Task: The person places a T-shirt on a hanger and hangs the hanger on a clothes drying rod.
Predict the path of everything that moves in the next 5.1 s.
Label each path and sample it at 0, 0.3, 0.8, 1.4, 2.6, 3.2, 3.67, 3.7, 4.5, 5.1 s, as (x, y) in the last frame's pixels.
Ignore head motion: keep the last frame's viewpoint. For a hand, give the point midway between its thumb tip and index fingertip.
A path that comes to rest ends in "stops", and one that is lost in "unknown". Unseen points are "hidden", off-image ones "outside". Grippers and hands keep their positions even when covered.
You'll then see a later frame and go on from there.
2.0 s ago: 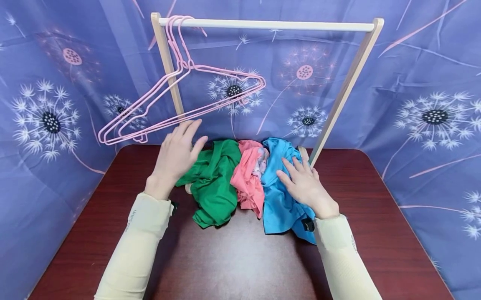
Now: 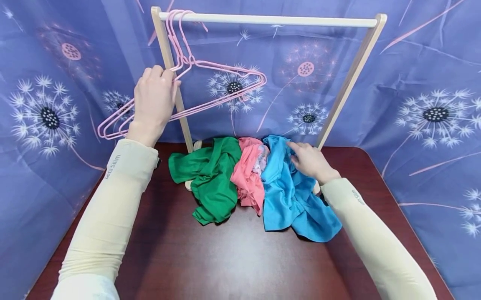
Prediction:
pink wire hanger: (189, 86) (191, 86) (195, 86) (199, 83) (223, 87) (230, 107) (234, 116) (233, 117) (234, 119) (232, 123)
left hand: (178, 79) (182, 81) (185, 78) (185, 75) (209, 82) (216, 104) (220, 115) (221, 116) (222, 122) (218, 126)
right hand: (290, 151) (290, 147) (285, 149) (283, 153) (278, 151) (276, 148) (272, 151) (272, 151) (289, 136) (296, 126)

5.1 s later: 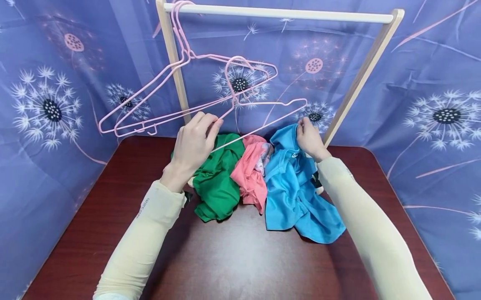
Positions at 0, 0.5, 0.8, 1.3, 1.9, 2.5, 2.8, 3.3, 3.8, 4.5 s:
pink wire hanger: (238, 120) (236, 124) (239, 125) (242, 125) (258, 126) (263, 124) (260, 126) (265, 129) (265, 130) (278, 130)
blue T-shirt: (296, 187) (298, 183) (300, 181) (303, 172) (302, 171) (299, 173) stops
left hand: (223, 123) (223, 128) (221, 128) (221, 126) (239, 126) (244, 124) (241, 125) (249, 127) (248, 128) (261, 128)
right hand: (302, 125) (317, 110) (330, 99) (337, 86) (319, 86) (302, 101) (300, 109) (299, 115) stops

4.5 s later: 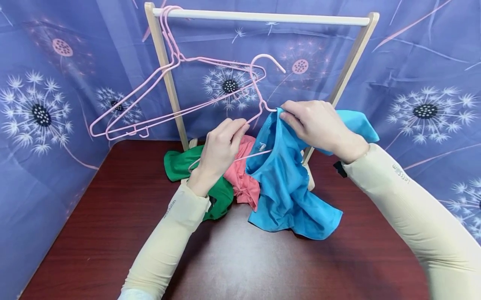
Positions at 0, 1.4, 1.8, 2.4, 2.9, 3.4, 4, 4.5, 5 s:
pink wire hanger: (267, 128) (281, 121) (287, 117) (293, 114) (294, 118) (298, 117) (293, 120) (297, 119) (293, 129)
blue T-shirt: (287, 169) (288, 168) (290, 166) (285, 164) (275, 162) (273, 162) (274, 163) (273, 165) (270, 167)
left hand: (250, 127) (258, 152) (269, 160) (249, 166) (216, 154) (212, 138) (235, 128) (231, 124) (226, 119)
right hand: (286, 116) (289, 112) (297, 107) (303, 106) (302, 109) (307, 109) (302, 113) (311, 112) (312, 121)

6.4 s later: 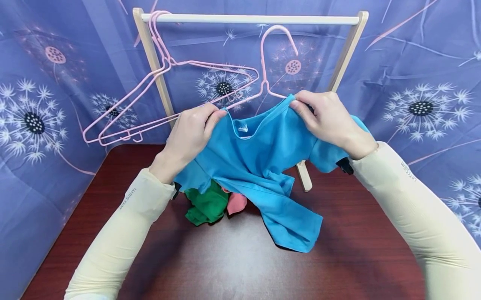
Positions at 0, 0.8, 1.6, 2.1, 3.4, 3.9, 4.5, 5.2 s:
pink wire hanger: (266, 107) (260, 73) (263, 81) (259, 82) (252, 89) (255, 94) (267, 99) (289, 92)
blue T-shirt: (263, 163) (254, 149) (255, 153) (255, 154) (250, 157) (250, 156) (255, 162) (269, 161)
left hand: (224, 118) (214, 80) (209, 93) (204, 93) (197, 113) (201, 128) (227, 145) (267, 128)
right hand: (296, 106) (318, 87) (316, 96) (321, 102) (305, 98) (298, 94) (294, 85) (312, 94)

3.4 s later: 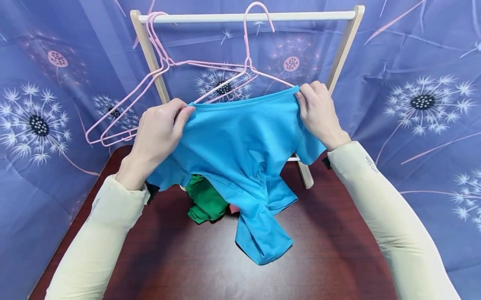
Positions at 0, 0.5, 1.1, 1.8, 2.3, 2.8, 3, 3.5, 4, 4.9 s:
pink wire hanger: (249, 87) (252, 92) (264, 96) (285, 90) (300, 85) (311, 74) (322, 66) (337, 78) (343, 84) (335, 88)
blue T-shirt: (248, 154) (248, 154) (254, 159) (266, 159) (276, 163) (285, 162) (295, 162) (312, 139) (309, 133) (311, 170)
left hand: (194, 112) (198, 127) (224, 143) (264, 126) (292, 120) (312, 105) (326, 95) (355, 113) (359, 125) (346, 129)
right hand: (302, 95) (296, 91) (292, 82) (309, 91) (307, 121) (336, 133) (343, 143) (295, 197) (280, 216) (274, 203)

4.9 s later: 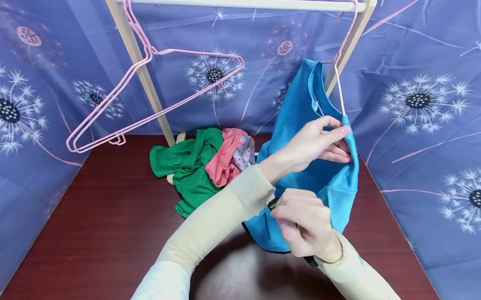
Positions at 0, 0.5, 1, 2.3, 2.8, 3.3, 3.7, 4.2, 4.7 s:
blue T-shirt: (310, 171) (302, 160) stops
pink wire hanger: (153, 83) (153, 83) (153, 83) (150, 83) (146, 84) (141, 84) (147, 87) (152, 90) (157, 93)
pink T-shirt: (230, 157) (230, 157) (230, 157) (230, 157) (230, 157) (223, 167) stops
left hand: (349, 131) (291, 128) (230, 124) (126, 70) (121, 65) (123, 63) (127, 65) (131, 70) (135, 72)
right hand: (280, 218) (268, 178) (251, 165) (240, 154) (232, 140) (228, 147) (235, 152) (243, 147) (237, 145)

